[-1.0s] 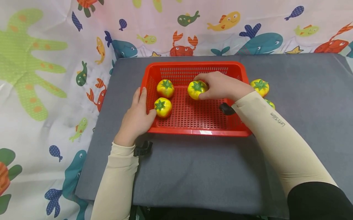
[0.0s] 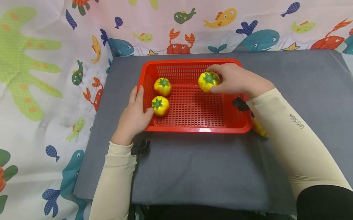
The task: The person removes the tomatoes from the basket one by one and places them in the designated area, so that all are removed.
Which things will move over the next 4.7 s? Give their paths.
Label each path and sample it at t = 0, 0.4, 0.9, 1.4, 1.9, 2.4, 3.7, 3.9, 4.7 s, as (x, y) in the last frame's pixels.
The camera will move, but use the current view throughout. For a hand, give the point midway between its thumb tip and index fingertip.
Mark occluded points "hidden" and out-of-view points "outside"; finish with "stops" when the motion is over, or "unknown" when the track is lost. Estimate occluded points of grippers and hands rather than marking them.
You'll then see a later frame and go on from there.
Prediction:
yellow toy tomato with green stem: (208, 82) (219, 78) (233, 72) (255, 66) (269, 66) (277, 70) (278, 86) (278, 86) (275, 88)
right hand: (208, 83) (217, 78) (230, 72) (246, 67) (261, 67) (275, 72) (276, 85) (277, 86) (277, 80)

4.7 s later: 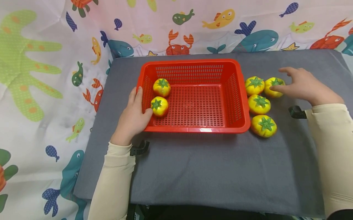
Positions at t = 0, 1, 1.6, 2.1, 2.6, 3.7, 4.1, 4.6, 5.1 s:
right hand: (275, 80) (254, 66) (232, 64) (212, 67) (192, 78) (160, 93) (156, 105) (158, 108) (158, 108)

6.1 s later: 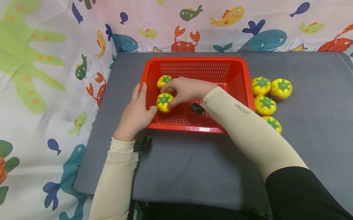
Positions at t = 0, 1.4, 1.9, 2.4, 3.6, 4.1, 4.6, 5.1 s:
yellow-red toy tomato with green stem: (165, 102) (182, 95) (188, 94) (198, 91) (238, 86) (257, 82) (276, 88) (288, 95)
right hand: (166, 101) (184, 94) (190, 93) (199, 90) (240, 84) (258, 81) (278, 85) (292, 93)

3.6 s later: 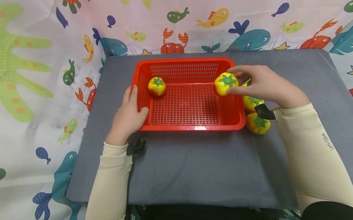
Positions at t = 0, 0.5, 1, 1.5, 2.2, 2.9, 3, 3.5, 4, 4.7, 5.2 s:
yellow-red toy tomato with green stem: (226, 84) (245, 80) (263, 85) (274, 91) (279, 100) (276, 104) (276, 104) stops
right hand: (228, 82) (245, 79) (264, 82) (277, 89) (281, 98) (278, 101) (278, 101) (278, 101) (276, 100) (276, 100) (278, 96)

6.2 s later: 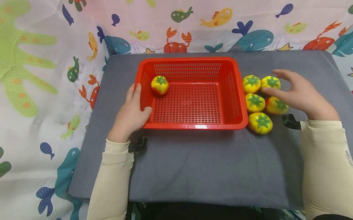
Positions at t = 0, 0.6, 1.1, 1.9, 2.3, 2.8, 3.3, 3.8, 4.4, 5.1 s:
right hand: (269, 81) (247, 70) (224, 70) (198, 68) (185, 67) (174, 66) (164, 76) (161, 81) (159, 85) (158, 86)

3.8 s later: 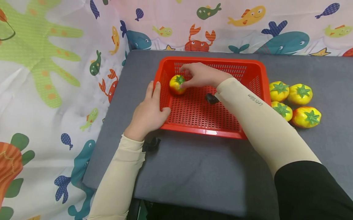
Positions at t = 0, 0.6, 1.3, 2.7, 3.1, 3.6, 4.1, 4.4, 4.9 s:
yellow toy tomato with green stem: (178, 84) (178, 85) (179, 86) (188, 85) (191, 86) (195, 87) (199, 90) (202, 93) (224, 90)
right hand: (181, 80) (178, 84) (178, 86) (187, 85) (190, 85) (194, 88) (199, 91) (203, 92) (224, 90)

